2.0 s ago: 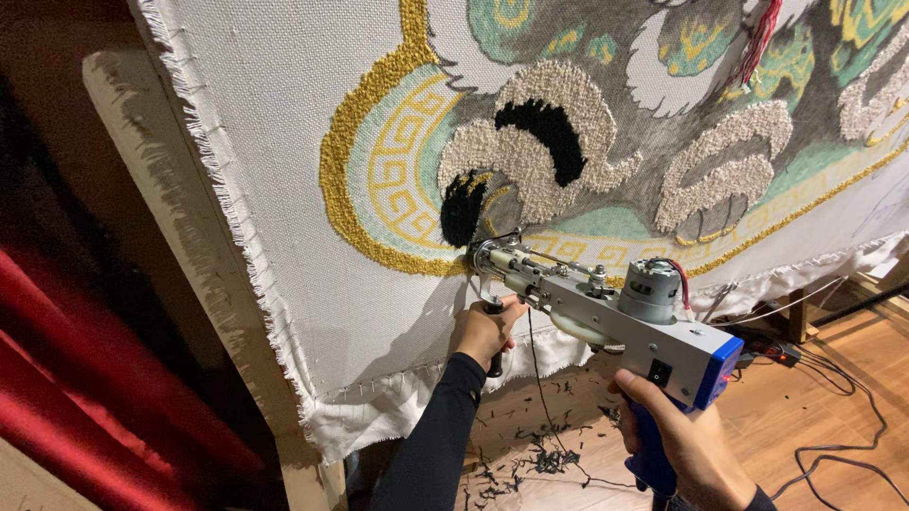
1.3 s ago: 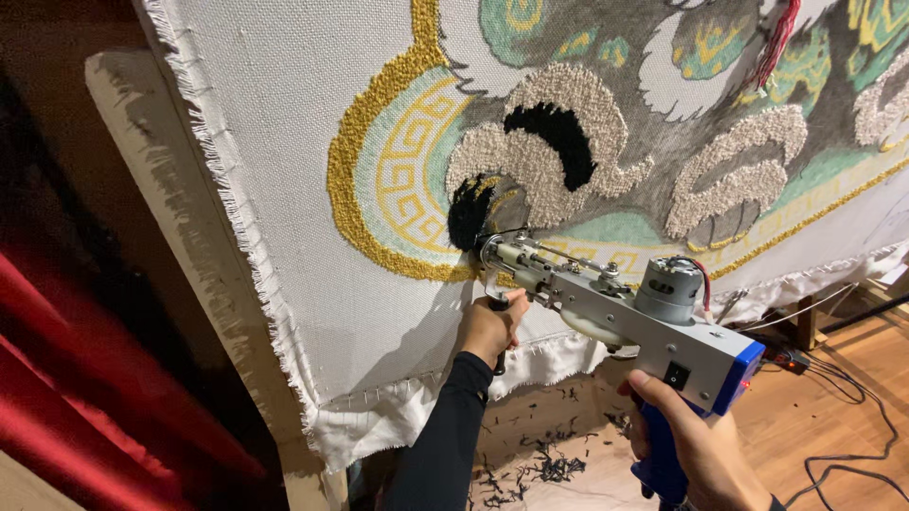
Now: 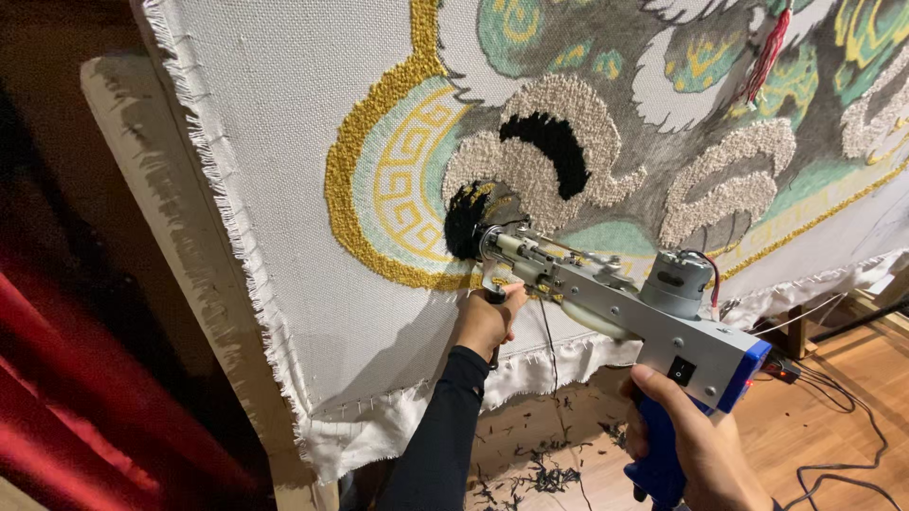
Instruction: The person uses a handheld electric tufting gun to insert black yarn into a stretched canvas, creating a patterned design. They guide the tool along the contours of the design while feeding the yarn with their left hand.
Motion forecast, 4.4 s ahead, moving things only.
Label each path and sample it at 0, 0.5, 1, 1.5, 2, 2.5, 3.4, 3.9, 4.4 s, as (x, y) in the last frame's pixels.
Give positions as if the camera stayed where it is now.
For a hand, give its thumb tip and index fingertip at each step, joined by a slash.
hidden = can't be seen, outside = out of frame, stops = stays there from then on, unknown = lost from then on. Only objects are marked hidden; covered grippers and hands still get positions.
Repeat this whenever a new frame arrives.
grey and blue electric tufting gun: (650, 325) (653, 317) (662, 311) (667, 301) (668, 295) (674, 293) stops
left hand: (523, 292)/(522, 289) (528, 284)/(523, 291) (530, 279)/(525, 279) (532, 272)/(531, 262) (535, 267)/(532, 266) (537, 263)/(534, 256) (534, 257)/(535, 253) (539, 257)/(538, 251) (536, 260)/(537, 260)
right hand: (641, 372)/(630, 393) (646, 360)/(630, 387) (658, 355)/(637, 379) (663, 358)/(640, 378) (666, 351)/(643, 370) (670, 346)/(645, 373) (672, 347)/(647, 371) (677, 345)/(647, 364) (680, 350)/(644, 367)

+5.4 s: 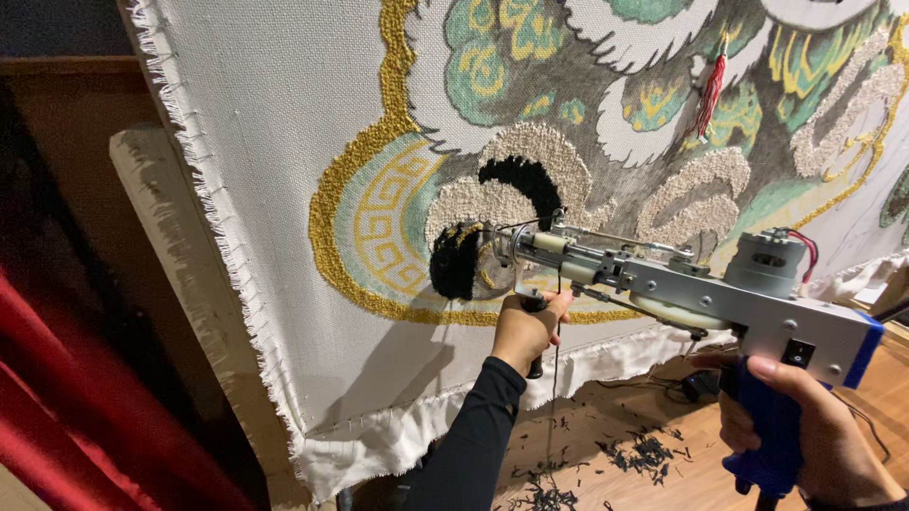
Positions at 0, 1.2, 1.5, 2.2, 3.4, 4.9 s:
grey and blue electric tufting gun: (729, 307) (676, 361) (670, 362) (663, 359) (623, 352) (618, 356)
left hand: (568, 295)/(569, 309) (553, 361)/(553, 368) (549, 368)/(548, 376) (543, 368)/(541, 372) (517, 347)/(521, 354) (517, 341)/(516, 337)
right hand: (762, 364)/(726, 386) (711, 418)/(708, 440) (697, 409)/(690, 431) (688, 404)/(671, 432) (623, 398)/(602, 409) (612, 405)/(616, 421)

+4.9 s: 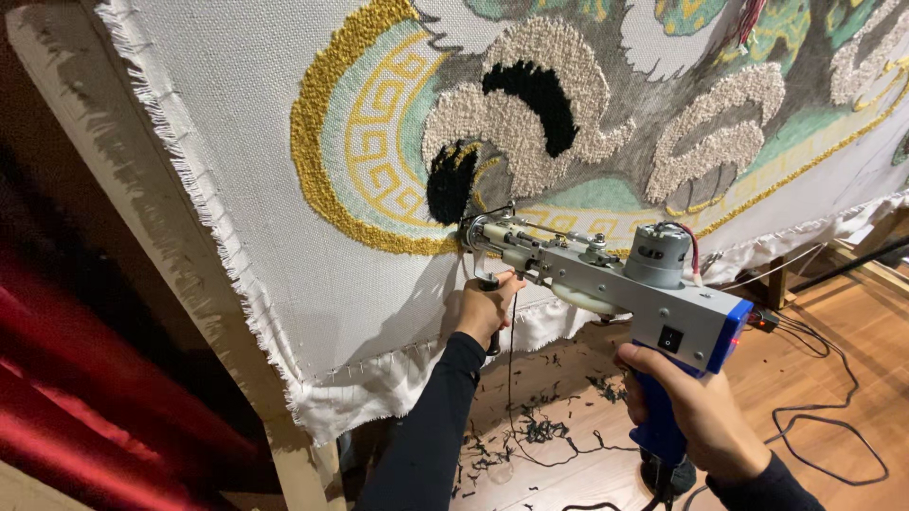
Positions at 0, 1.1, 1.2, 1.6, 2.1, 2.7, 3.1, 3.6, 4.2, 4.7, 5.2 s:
grey and blue electric tufting gun: (636, 298) (645, 287) (647, 288) (650, 286) (653, 276) (664, 271) (665, 265) (671, 261) (678, 253) (681, 240) (684, 237)
left hand: (521, 280)/(520, 274) (515, 263)/(515, 255) (514, 266)/(512, 261) (520, 259)/(515, 257) (518, 253)/(512, 251) (523, 248)/(521, 242) (524, 241)/(522, 236) (527, 240)/(523, 230) (527, 232)/(525, 217) (532, 221)/(533, 219) (532, 218)/(532, 216)
right hand: (631, 352)/(632, 368) (633, 342)/(627, 354) (633, 338)/(623, 352) (638, 336)/(629, 354) (641, 331)/(634, 349) (654, 328)/(637, 344) (655, 323)/(640, 344) (661, 319)/(648, 341) (671, 312)/(652, 334) (673, 297)/(653, 322) (675, 296)/(653, 318)

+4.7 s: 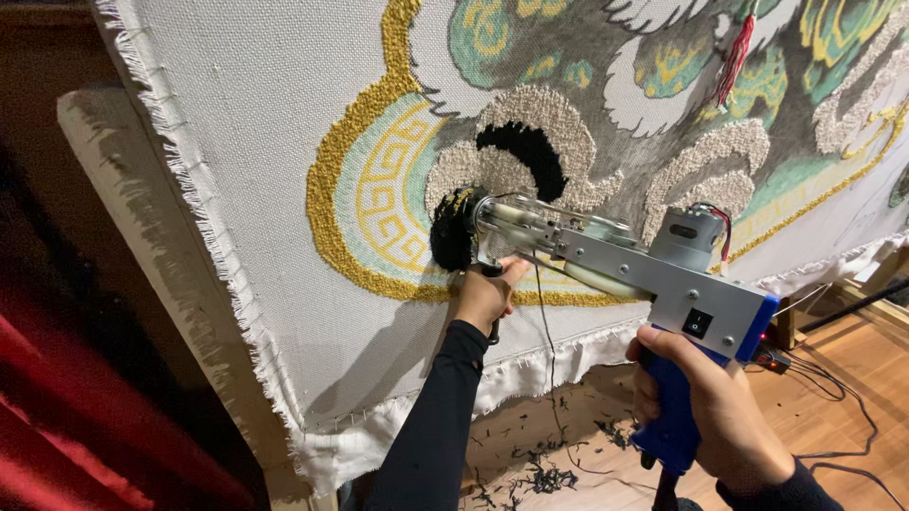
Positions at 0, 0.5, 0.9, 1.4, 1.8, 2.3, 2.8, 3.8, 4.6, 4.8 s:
grey and blue electric tufting gun: (660, 281) (663, 279) (660, 280) (661, 282) (662, 282) (668, 286) (713, 304) (754, 339) (681, 357) (676, 358)
left hand: (525, 265)/(527, 263) (526, 262)/(526, 260) (521, 258)/(521, 247) (518, 259)/(524, 254) (522, 259)/(522, 254) (524, 263)/(525, 251) (550, 277)/(556, 281) (582, 302)/(584, 303) (549, 354)/(549, 361) (547, 357)/(546, 365)
right hand: (652, 334)/(637, 357) (653, 332)/(636, 354) (651, 336)/(632, 356) (652, 336)/(633, 357) (652, 334)/(634, 358) (664, 347)/(629, 358) (725, 365)/(716, 395) (776, 404)/(719, 386) (704, 414)/(698, 432) (696, 411)/(691, 429)

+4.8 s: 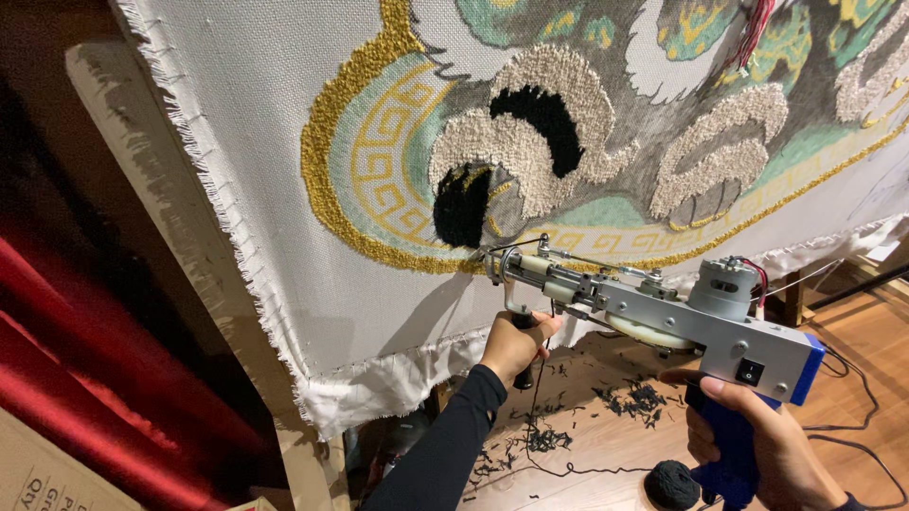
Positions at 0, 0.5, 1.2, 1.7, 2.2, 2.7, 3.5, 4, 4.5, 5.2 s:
grey and blue electric tufting gun: (693, 326) (685, 321) (670, 316) (651, 312) (642, 316) (648, 310) (654, 299) (656, 294) stops
left hand: (558, 321)/(556, 329) (553, 316)/(552, 326) (544, 308)/(539, 312) (532, 296)/(535, 304) (525, 294)/(529, 294) (530, 283)/(525, 287) (527, 275)/(521, 279) (526, 266)/(523, 264) stops
right hand: (710, 380)/(703, 398) (704, 374)/(683, 383) (682, 368)/(675, 398) (651, 361)/(647, 382) (638, 365)/(622, 383) (637, 355)/(624, 376) (642, 342)/(622, 359) (646, 345)/(635, 363) stops

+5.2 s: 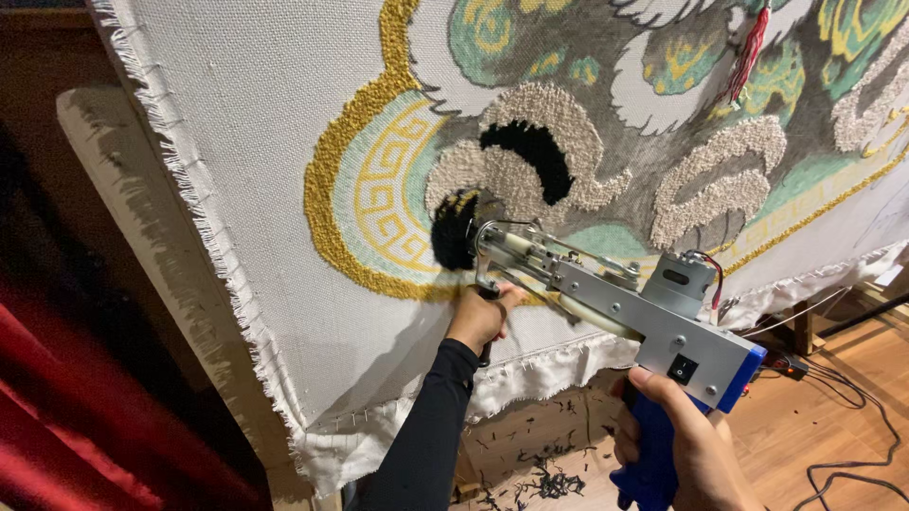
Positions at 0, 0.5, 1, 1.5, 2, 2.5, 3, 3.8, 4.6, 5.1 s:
grey and blue electric tufting gun: (649, 322) (648, 324) (680, 333) (739, 347) (771, 356) (689, 364) (686, 361) (671, 355) (628, 351) (634, 351)
left hand: (522, 290)/(520, 291) (519, 293)/(517, 287) (538, 302)/(532, 288) (578, 312)/(576, 310) (589, 309)/(586, 309) (559, 352)/(558, 357) (555, 355)/(555, 360) (548, 351)/(543, 358) (523, 330)/(524, 331) (530, 335)/(525, 341)
right hand: (639, 374)/(624, 394) (637, 378)/(621, 395) (680, 392)/(663, 395) (752, 413)/(707, 405) (792, 429)/(733, 409) (704, 418)/(694, 432) (705, 418)/(693, 427) (689, 407)/(679, 424) (626, 403)/(609, 408) (637, 405)/(632, 419)

